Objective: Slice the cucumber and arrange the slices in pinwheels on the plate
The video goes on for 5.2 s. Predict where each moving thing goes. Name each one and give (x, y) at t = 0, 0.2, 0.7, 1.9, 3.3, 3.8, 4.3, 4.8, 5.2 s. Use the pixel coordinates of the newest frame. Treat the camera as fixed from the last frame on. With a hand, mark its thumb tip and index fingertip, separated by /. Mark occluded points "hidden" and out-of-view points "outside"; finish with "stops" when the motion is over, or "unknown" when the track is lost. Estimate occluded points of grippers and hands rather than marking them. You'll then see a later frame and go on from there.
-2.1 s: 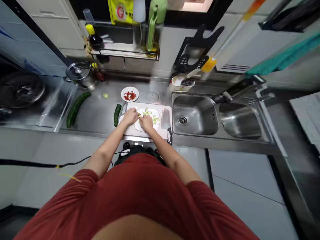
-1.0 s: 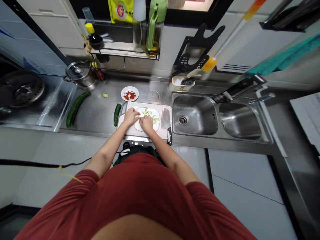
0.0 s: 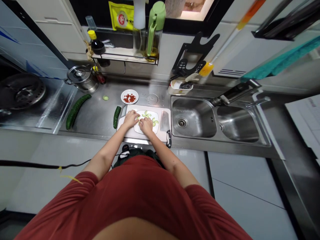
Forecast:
thin cucumber slice: hidden hidden hidden (130, 112) (147, 108) (149, 109) (149, 112) (143, 109) (142, 108)
left hand: (139, 120)/(140, 116) (138, 119)/(139, 116) (138, 120)/(138, 115) (129, 114)/(128, 111) (146, 108)/(143, 105) (145, 106)/(147, 109) (147, 107)/(150, 108) (148, 111)/(145, 105) (147, 111)/(144, 105)
right hand: (140, 122)/(140, 121) (141, 123)/(141, 122) (140, 123)/(140, 123) (161, 125)/(159, 125) (156, 107)/(156, 104) (151, 106)/(151, 108) (151, 108)/(151, 111) stops

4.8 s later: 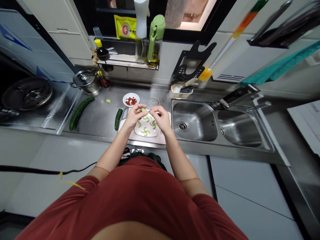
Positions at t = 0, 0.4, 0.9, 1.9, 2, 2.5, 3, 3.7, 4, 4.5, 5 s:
thin cucumber slice: (144, 111) (143, 110) (144, 116) (139, 121) stops
left hand: (148, 113)/(146, 108) (148, 113)/(145, 107) (142, 114)/(141, 111) (137, 123)/(137, 122) (137, 123)/(137, 122) (137, 124)/(139, 122) (137, 126)/(140, 124) (138, 125)/(140, 125) (136, 125)/(139, 123) (137, 125)/(140, 124) (135, 123)/(139, 120)
right hand: (151, 111)/(151, 114) (151, 111)/(151, 113) (147, 112)/(148, 115) (142, 122)/(142, 122) (142, 122)/(142, 122) (141, 122)/(143, 121) (141, 122)/(143, 121) (143, 122)/(144, 122) stops

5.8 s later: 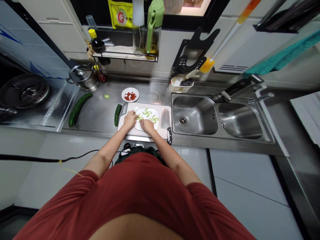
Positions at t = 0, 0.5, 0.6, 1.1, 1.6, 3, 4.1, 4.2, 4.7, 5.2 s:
small red chili piece: hidden hidden hidden hidden hidden (139, 94) (148, 99) (148, 99) (149, 104) (147, 111)
left hand: (135, 118)/(139, 118) (130, 114)/(134, 110) (130, 112)/(133, 108) (127, 101)/(129, 99) (132, 99)/(132, 99) (139, 93)/(138, 94) (147, 99)/(146, 95) (147, 100)/(146, 95) (141, 102)/(142, 99) (144, 111)/(145, 110)
right hand: (142, 123)/(140, 122) (150, 123)/(148, 122) (153, 124)/(152, 123) (158, 125)/(156, 124) (159, 125)/(157, 125) (152, 104)/(152, 105) (148, 99)/(149, 102) (148, 99)/(149, 102) (151, 104)/(150, 105) (149, 112)/(149, 113)

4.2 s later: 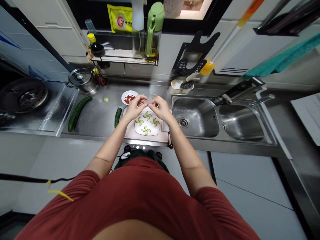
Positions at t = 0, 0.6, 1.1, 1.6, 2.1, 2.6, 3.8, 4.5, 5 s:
small red chili piece: (148, 104) (150, 108) (147, 114) stops
left hand: (147, 104)/(147, 100) (141, 106)/(142, 103) (145, 115)/(146, 113) (146, 115)/(147, 114) (146, 115)/(147, 114) (145, 115)/(147, 113) (142, 112)/(142, 110) (129, 101)/(130, 101) (130, 101)/(130, 101)
right hand: (148, 104)/(150, 106) (151, 108)/(151, 109) (150, 115)/(149, 117) (150, 114)/(149, 116) (149, 115)/(150, 116) (151, 115)/(150, 115) (155, 115)/(155, 115) (161, 123)/(162, 123) (162, 125)/(162, 126)

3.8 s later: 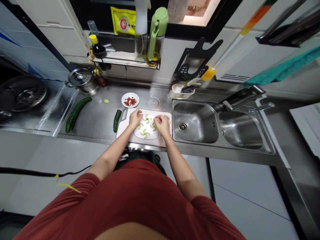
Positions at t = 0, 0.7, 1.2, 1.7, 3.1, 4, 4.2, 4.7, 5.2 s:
small red chili piece: hidden hidden hidden (130, 100) (151, 105) (157, 111) (157, 116) (155, 125) (153, 126)
left hand: (141, 115)/(142, 113) (129, 103)/(130, 103) (130, 103)/(130, 103) (129, 100)/(130, 101) (152, 105)/(147, 102) (146, 111)/(144, 107) (147, 118)/(147, 116) (150, 127)/(152, 126) (150, 128)/(154, 126)
right hand: (155, 118)/(155, 119) (161, 127)/(161, 128) (162, 129)/(162, 130) (161, 128)/(161, 129) (153, 105)/(153, 106) (159, 112)/(159, 113) (159, 117)/(158, 118) (157, 125)/(156, 126) (156, 126)/(155, 126)

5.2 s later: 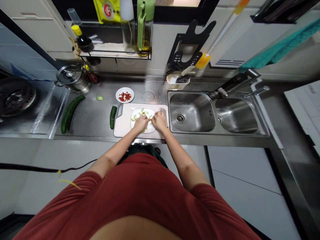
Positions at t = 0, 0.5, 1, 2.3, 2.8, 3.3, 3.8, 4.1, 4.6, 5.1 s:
left hand: (147, 122)/(151, 120) (148, 122)/(151, 121) (148, 121)/(150, 120) (147, 118)/(149, 117) (127, 105)/(128, 102) (127, 100)/(129, 98) (127, 99)/(129, 97) (127, 98)/(129, 98) (126, 96)/(127, 97) (124, 102)/(126, 102)
right hand: (153, 119)/(152, 120) (152, 119)/(152, 120) (154, 118)/(154, 118) (155, 117)/(155, 117) (155, 121)/(155, 122) (152, 124)/(152, 124) stops

